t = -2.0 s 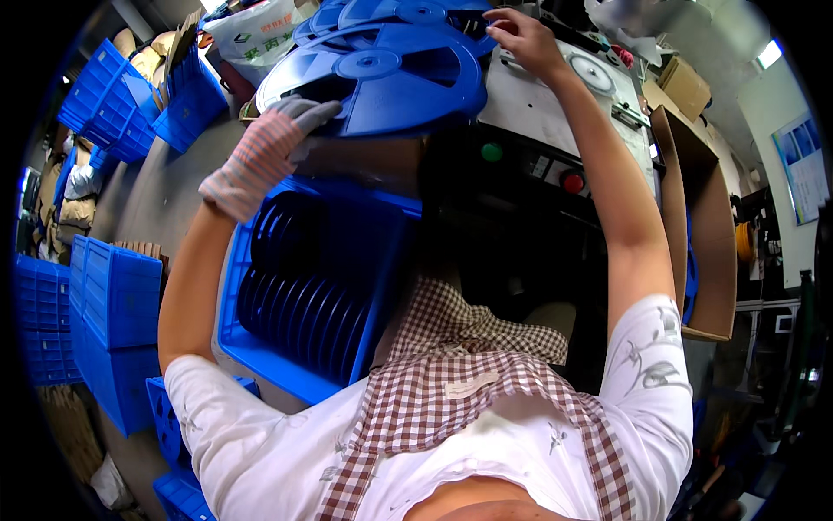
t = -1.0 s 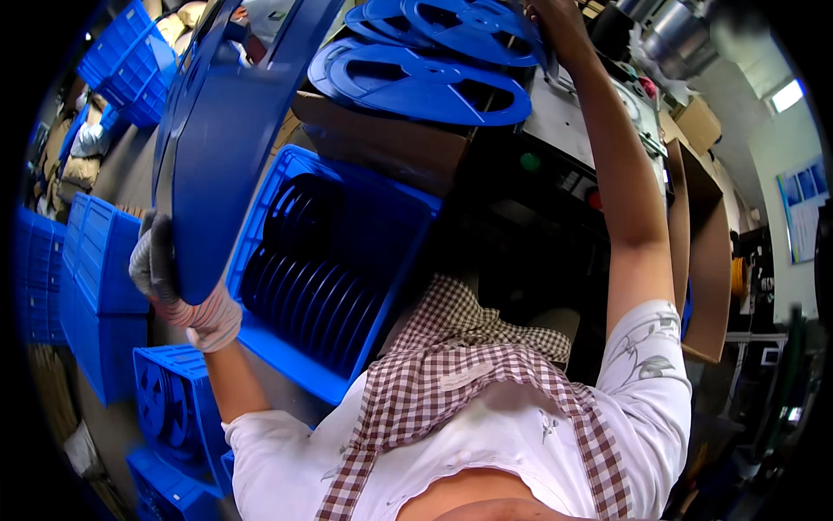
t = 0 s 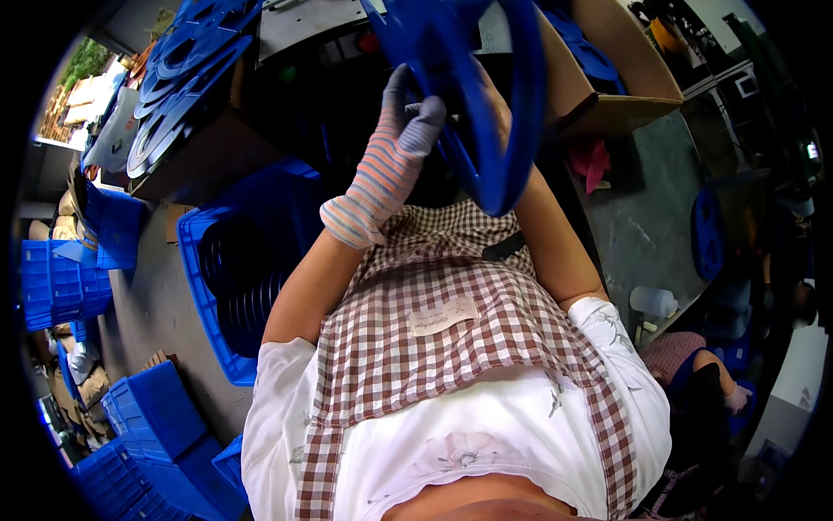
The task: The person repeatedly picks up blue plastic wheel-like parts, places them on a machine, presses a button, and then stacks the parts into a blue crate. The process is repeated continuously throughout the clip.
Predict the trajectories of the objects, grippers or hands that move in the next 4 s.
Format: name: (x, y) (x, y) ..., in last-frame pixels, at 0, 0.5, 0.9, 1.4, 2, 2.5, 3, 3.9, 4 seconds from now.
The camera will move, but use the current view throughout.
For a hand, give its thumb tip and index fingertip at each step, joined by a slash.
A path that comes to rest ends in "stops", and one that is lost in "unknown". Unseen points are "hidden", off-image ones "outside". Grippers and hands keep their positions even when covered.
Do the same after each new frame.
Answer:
blue plastic reel half: (436, 52) (334, 91) (346, 100) (361, 100) (350, 100) (356, 99) (354, 99) (367, 110) (368, 103)
blue plastic reel half: (492, 72) (410, 95) (417, 93) (435, 90) (428, 88) (431, 84) (425, 85) (415, 55) (416, 46)
left hand: (447, 108)/(408, 67) (389, 105)/(367, 66) (389, 111)/(358, 69) (391, 114)/(368, 79) (391, 110)/(377, 82) (407, 128)/(398, 107) (392, 101)/(388, 93) (363, 110)/(373, 79) (340, 103)/(360, 78)
right hand: (468, 80)/(454, 39) (415, 88)/(418, 48) (415, 94)/(416, 51) (422, 94)/(418, 48) (420, 96)/(417, 52) (417, 94)/(416, 50) (414, 97)/(413, 52) (435, 100)/(429, 24) (442, 91)/(430, 17)

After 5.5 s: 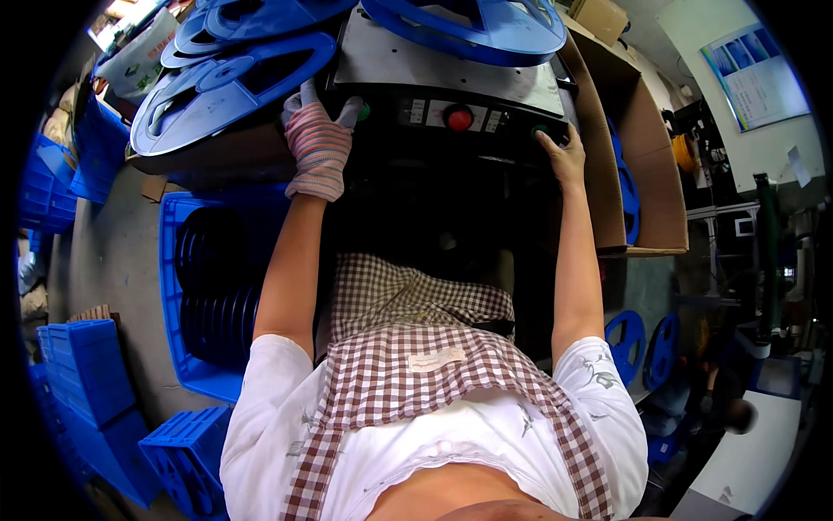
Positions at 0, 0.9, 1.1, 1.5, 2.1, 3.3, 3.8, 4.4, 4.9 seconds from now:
blue plastic reel half: (462, 29) (462, 29) (462, 29) (462, 29) (463, 20) (187, 271) (213, 258) hidden hidden
blue plastic reel half: (465, 8) (465, 8) (465, 8) (465, 8) (468, 6) (197, 270) (225, 256) hidden hidden
blue plastic reel half: (228, 78) (228, 78) (228, 78) (228, 78) (228, 78) hidden hidden (230, 89) (200, 126)
left hand: (354, 102)/(316, 75) (259, 110)/(261, 74) (250, 116)/(253, 75) (245, 111)/(256, 69) (338, 188)/(343, 153) (172, 264)/(170, 244) (186, 261)/(186, 246) (201, 140)/(197, 109) (160, 209)/(173, 173)
right hand: (541, 132)/(562, 119) (436, 268)/(435, 259) (421, 293)/(421, 283) (467, 187)/(466, 172) (512, 26)/(508, 11) (395, 202)/(388, 169) (451, 220)/(450, 192) (420, 221)/(413, 196) (350, 22)/(347, 5)

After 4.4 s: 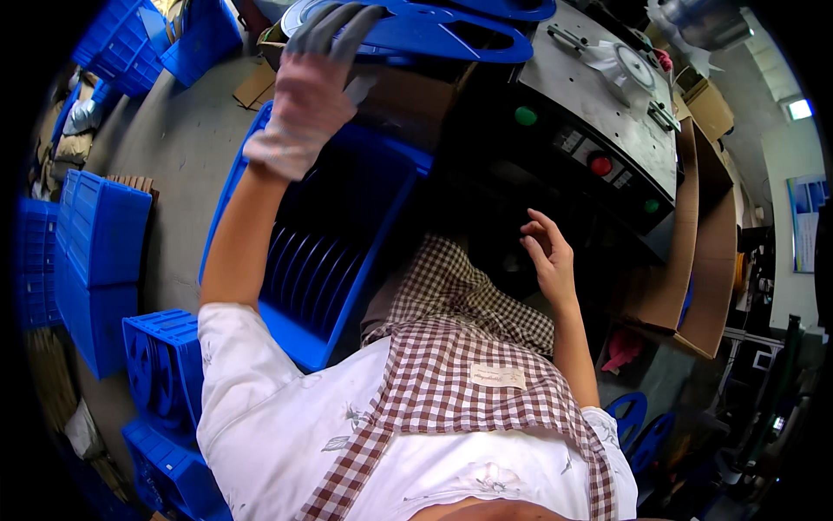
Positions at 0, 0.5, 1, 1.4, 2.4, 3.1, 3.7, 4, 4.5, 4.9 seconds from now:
blue plastic reel half: (410, 23) (366, 45) (391, 45) (411, 37) (401, 14) (447, 164) (456, 142) (463, 152) (512, 169) (578, 159)
blue plastic reel half: (495, 4) (495, 4) outside (536, 6) (769, 386) (568, 186) (575, 201) (569, 198) (596, 205) (651, 162)
left hand: (347, 59)/(363, 25) (272, 109)/(307, 78) (292, 147)/(333, 80) (399, 66)/(374, 41) (417, 17)/outside (471, 210)/(488, 169) (512, 208)/(522, 162) (515, 208)/(524, 160) (542, 211)/(544, 152) (541, 159)/(564, 151)
right hand: (526, 238)/(529, 211) (537, 21)/(537, 3) outside outside (736, 276)/(747, 172) (515, 243)/(580, 165) (574, 210)/(588, 162) (572, 207)/(588, 163) (575, 209)/(585, 164) (636, 218)/(650, 155)

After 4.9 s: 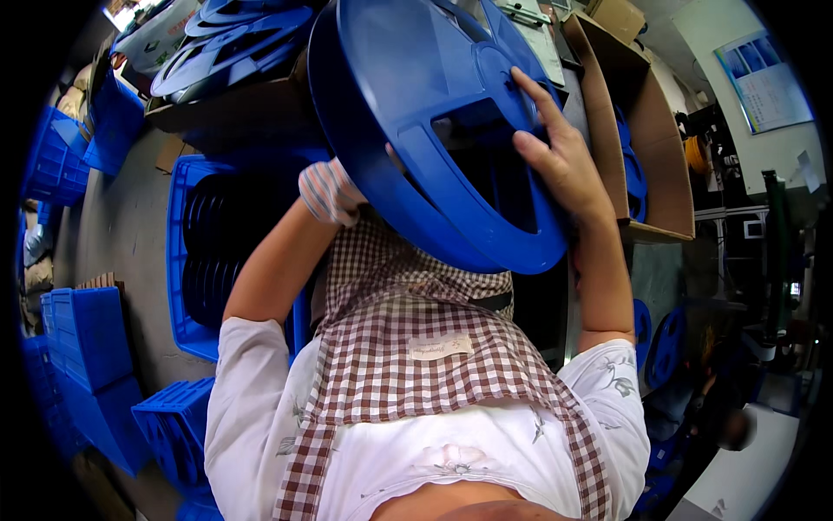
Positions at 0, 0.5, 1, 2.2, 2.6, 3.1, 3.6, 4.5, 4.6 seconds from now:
blue plastic reel half: (423, 117) outside outside outside outside outside (255, 77) (211, 217) (203, 214)
blue plastic reel half: (495, 85) outside outside outside outside outside (259, 60) (224, 214) (216, 211)
left hand: (387, 134)/(419, 112) outside outside outside outside outside (176, 62)/(191, 24) (187, 231)/(180, 213) (194, 232)/(189, 218)
right hand: (510, 150)/(518, 76) outside outside (490, 217)/(495, 200) (441, 266)/(441, 254) (442, 257)/(442, 245) (447, 249)/(444, 238) (465, 251)/(462, 242) (466, 252)/(464, 243)

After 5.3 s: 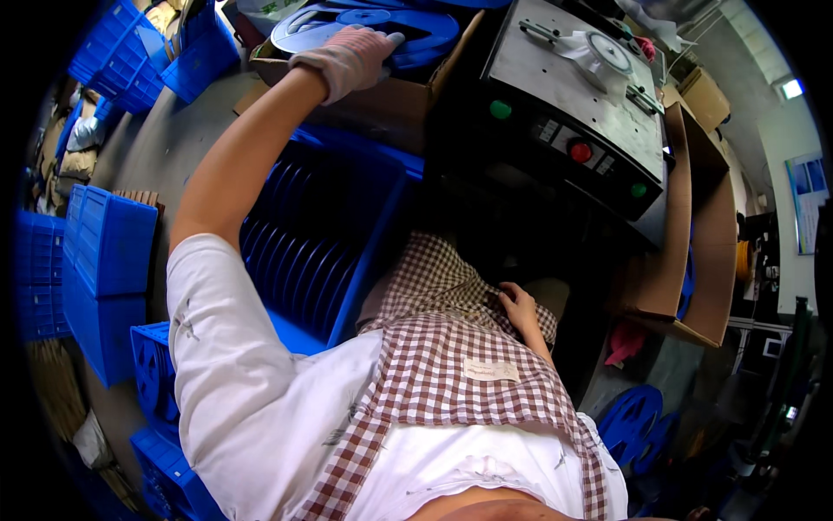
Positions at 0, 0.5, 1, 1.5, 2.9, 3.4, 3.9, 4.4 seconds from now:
blue plastic reel half: (364, 22) (375, 52) (525, 192) (501, 187) (450, 212) (464, 190) (474, 197) (476, 199)
blue plastic reel half: (377, 42) (390, 67) (535, 214) (603, 236) (544, 224) (534, 214) stops
left hand: (377, 65)/(396, 31) (385, 82)/(386, 72) (509, 313)/(526, 250) (477, 212)/(467, 159) (454, 234)/(457, 201) (503, 210)/(495, 175) (507, 215)/(498, 180) (496, 235)/(490, 188)
right hand: (501, 293)/(503, 283) (493, 273)/(490, 262) (543, 209)/(492, 189) (570, 225)/(526, 207) (539, 270)/(566, 222) (542, 216)/(555, 179) (539, 211)/(558, 176) (533, 214)/(550, 181)

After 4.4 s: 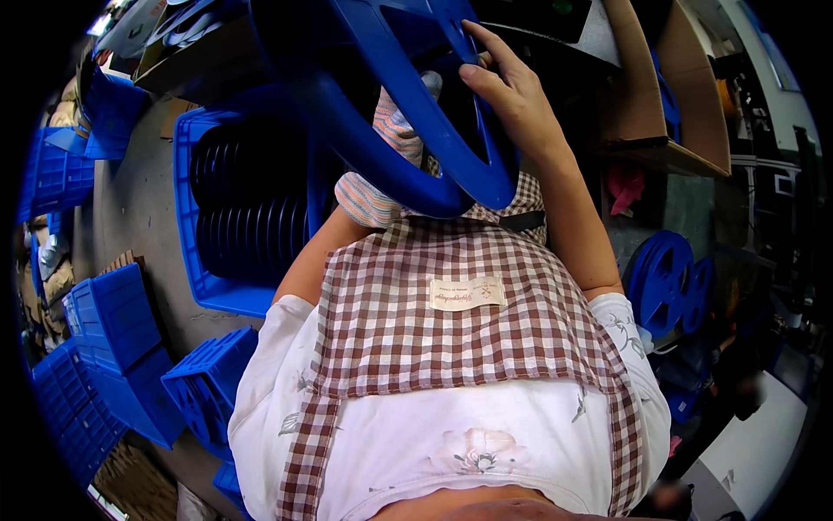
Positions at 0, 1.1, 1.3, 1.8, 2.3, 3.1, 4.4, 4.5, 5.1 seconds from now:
blue plastic reel half: (358, 85) outside hidden hidden hidden hidden (72, 155) (93, 199) (193, 179)
blue plastic reel half: (440, 65) hidden hidden hidden hidden hidden (96, 147) (121, 189) (207, 175)
left hand: (422, 116)/(395, 63) outside outside unknown

